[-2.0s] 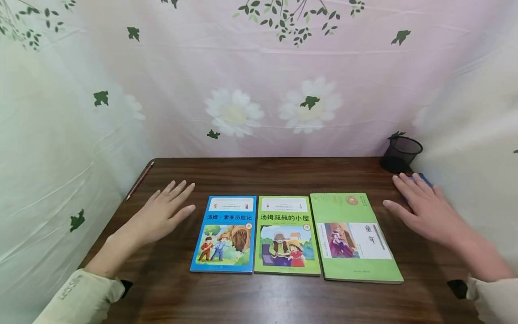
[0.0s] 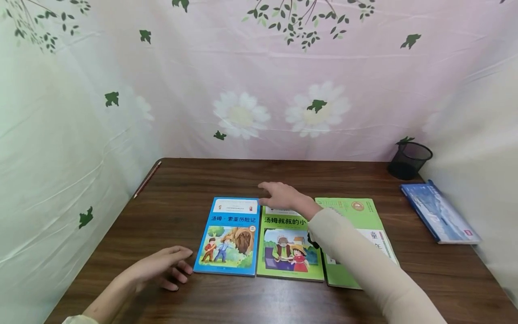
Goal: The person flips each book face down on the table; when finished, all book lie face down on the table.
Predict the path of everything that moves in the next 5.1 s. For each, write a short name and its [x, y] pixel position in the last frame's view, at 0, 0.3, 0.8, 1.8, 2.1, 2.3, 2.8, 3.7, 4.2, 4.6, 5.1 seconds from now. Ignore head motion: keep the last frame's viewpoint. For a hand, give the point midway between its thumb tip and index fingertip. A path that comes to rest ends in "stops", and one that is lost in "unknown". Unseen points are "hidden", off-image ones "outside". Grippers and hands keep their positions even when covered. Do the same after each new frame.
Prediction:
right hand: [261, 194] [254, 198] stops

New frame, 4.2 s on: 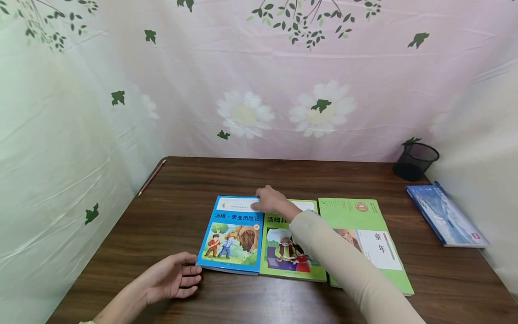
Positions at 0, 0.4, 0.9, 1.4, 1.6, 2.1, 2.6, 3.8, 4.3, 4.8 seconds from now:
blue paperback book: [234, 231] [234, 231] [234, 231] [232, 230] [227, 230] [221, 226] [223, 224] [232, 225] [234, 227] [235, 228]
left hand: [198, 260] [201, 260] [203, 260] [202, 256] [197, 251] [189, 238] [192, 238] [209, 249] [213, 255] [215, 255]
right hand: [256, 202] [256, 201] [256, 202] [254, 201] [251, 201] [248, 202] [250, 191] [233, 178] [235, 182] [238, 183]

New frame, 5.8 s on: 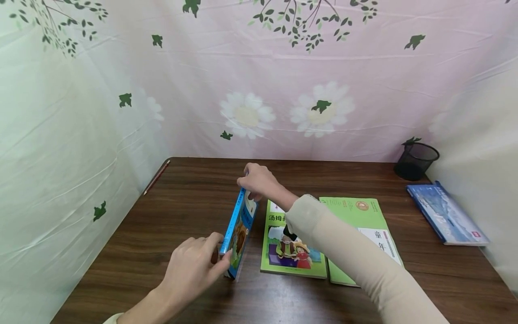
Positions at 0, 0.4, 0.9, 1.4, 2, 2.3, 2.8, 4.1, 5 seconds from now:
left hand: [227, 252] [230, 252] [227, 239] [217, 238] [219, 245] [216, 245] [213, 244] [209, 239] [208, 240]
right hand: [245, 177] [245, 179] [248, 179] [249, 180] [246, 177] [250, 175] [255, 181] [256, 188] [257, 192]

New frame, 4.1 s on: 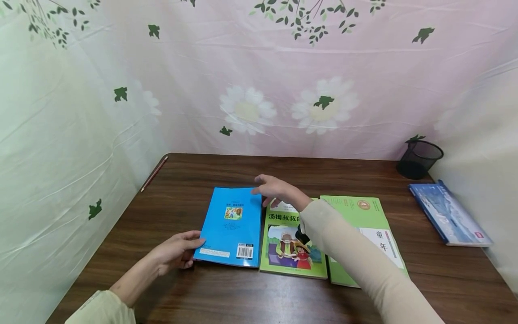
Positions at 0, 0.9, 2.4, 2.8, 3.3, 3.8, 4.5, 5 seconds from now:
left hand: [208, 239] [207, 239] [203, 248] [203, 254] [203, 258] [202, 252] [250, 253] [263, 266]
right hand: [256, 186] [257, 190] [263, 190] [264, 191] [261, 192] [263, 192] [296, 193] [307, 200]

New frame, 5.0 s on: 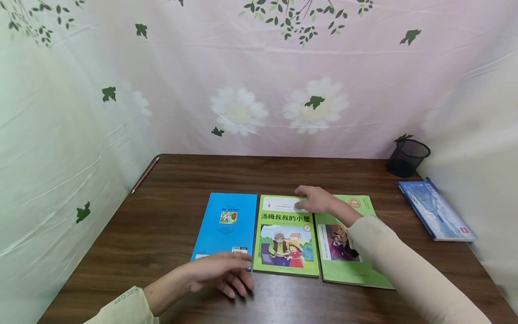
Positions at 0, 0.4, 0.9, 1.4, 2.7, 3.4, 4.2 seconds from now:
left hand: [255, 266] [262, 273] [265, 271] [265, 276] [265, 283] [261, 273] [262, 260]

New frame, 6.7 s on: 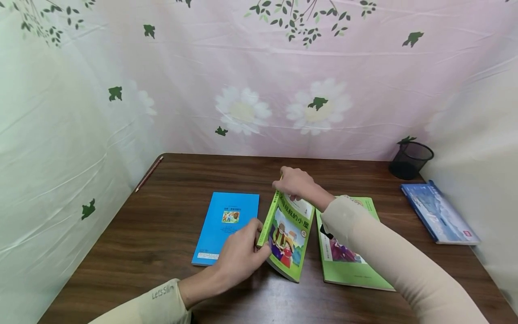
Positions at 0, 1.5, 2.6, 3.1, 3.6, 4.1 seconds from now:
lime green book with cartoon cover: [287, 230] [296, 230] [293, 218] [293, 216] [294, 214] [292, 220]
left hand: [270, 243] [282, 243] [280, 246] [280, 247] [274, 250] [268, 249]
right hand: [281, 181] [297, 180] [307, 172] [308, 170] [315, 171] [315, 182]

